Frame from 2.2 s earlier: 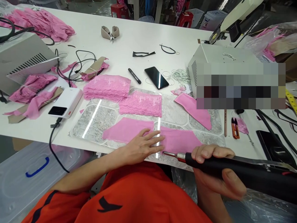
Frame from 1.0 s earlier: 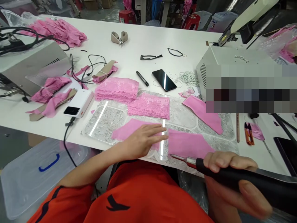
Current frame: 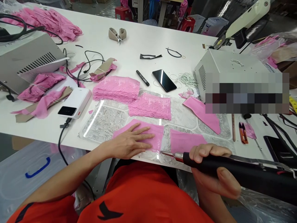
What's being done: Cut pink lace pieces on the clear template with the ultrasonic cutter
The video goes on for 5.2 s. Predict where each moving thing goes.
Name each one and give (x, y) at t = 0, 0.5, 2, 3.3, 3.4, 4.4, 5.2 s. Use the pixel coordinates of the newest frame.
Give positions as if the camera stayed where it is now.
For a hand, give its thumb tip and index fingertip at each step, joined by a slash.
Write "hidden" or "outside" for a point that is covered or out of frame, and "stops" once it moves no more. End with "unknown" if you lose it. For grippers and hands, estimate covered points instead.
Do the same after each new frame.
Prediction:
black handheld ultrasonic cutter: (241, 173) (240, 171) (185, 146) (128, 142) (128, 142) (133, 135) (167, 118)
left hand: (144, 151)/(152, 149) (143, 151)/(152, 149) (103, 134)/(121, 134) (102, 137)/(117, 139) (102, 137)/(117, 140) (98, 138)/(115, 139) (123, 139)/(130, 135)
right hand: (221, 169)/(214, 155) (221, 168)/(213, 153) (188, 146)/(188, 139) (117, 140)/(120, 132) (116, 141)/(119, 135) (121, 133)/(123, 128) (151, 115)/(153, 110)

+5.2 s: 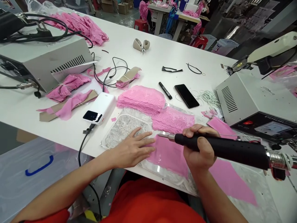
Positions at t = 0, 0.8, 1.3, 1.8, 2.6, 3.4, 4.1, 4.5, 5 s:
black handheld ultrasonic cutter: (225, 149) (291, 169) (296, 175) outside outside (296, 173) outside outside outside
left hand: (149, 155)/(155, 151) (152, 150)/(160, 146) (184, 159)/(184, 156) (182, 159)/(186, 153) (185, 167)/(188, 157) (185, 169)/(188, 157) stops
right hand: (198, 138)/(200, 133) (253, 154)/(252, 147) (262, 161)/(261, 153) (265, 161)/(265, 153) (258, 159)/(262, 152) (257, 158)/(259, 151) (257, 156)/(259, 153) (273, 173)/(267, 164) (268, 170)/(263, 164)

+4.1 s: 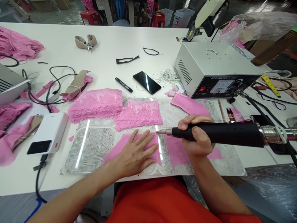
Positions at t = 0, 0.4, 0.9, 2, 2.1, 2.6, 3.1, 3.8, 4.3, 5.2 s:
black handheld ultrasonic cutter: (220, 133) (229, 142) (227, 142) (238, 161) (238, 161) (229, 153) (197, 138) (178, 137) (170, 138) (144, 143)
left hand: (155, 159)/(157, 146) (155, 159)/(159, 147) (155, 159)/(159, 147) (156, 161)/(157, 145) (156, 161)/(158, 145) (146, 160)/(149, 142) (117, 157)/(125, 147) (113, 160)/(122, 150) (108, 168)/(118, 159) (103, 176)/(113, 166)
right hand: (194, 129)/(195, 124) (205, 141)/(201, 133) (200, 140)/(198, 134) (207, 158)/(204, 148) (206, 159)/(203, 149) (211, 150)/(207, 139) (172, 132)/(173, 127) (156, 132)/(157, 127) (151, 133)/(152, 129) (128, 140)/(130, 136)

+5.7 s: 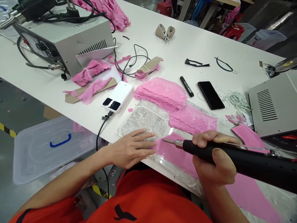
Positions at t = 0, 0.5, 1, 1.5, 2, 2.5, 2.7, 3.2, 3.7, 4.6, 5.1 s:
black handheld ultrasonic cutter: (239, 160) (236, 163) (229, 165) (248, 166) outside outside outside outside outside outside outside
left hand: (145, 155)/(157, 155) (140, 157)/(153, 156) (142, 158)/(154, 155) (139, 153)/(155, 152) (223, 183)/(232, 186) (229, 187)/(233, 182) (233, 189)/(235, 181) (225, 186)/(231, 174) (227, 186)/(233, 175) (225, 182)/(231, 173) (224, 181)/(231, 171)
right hand: (216, 149)/(216, 144) (214, 151)/(215, 145) (201, 151)/(204, 145) (213, 152)/(216, 143) outside outside outside outside outside outside outside

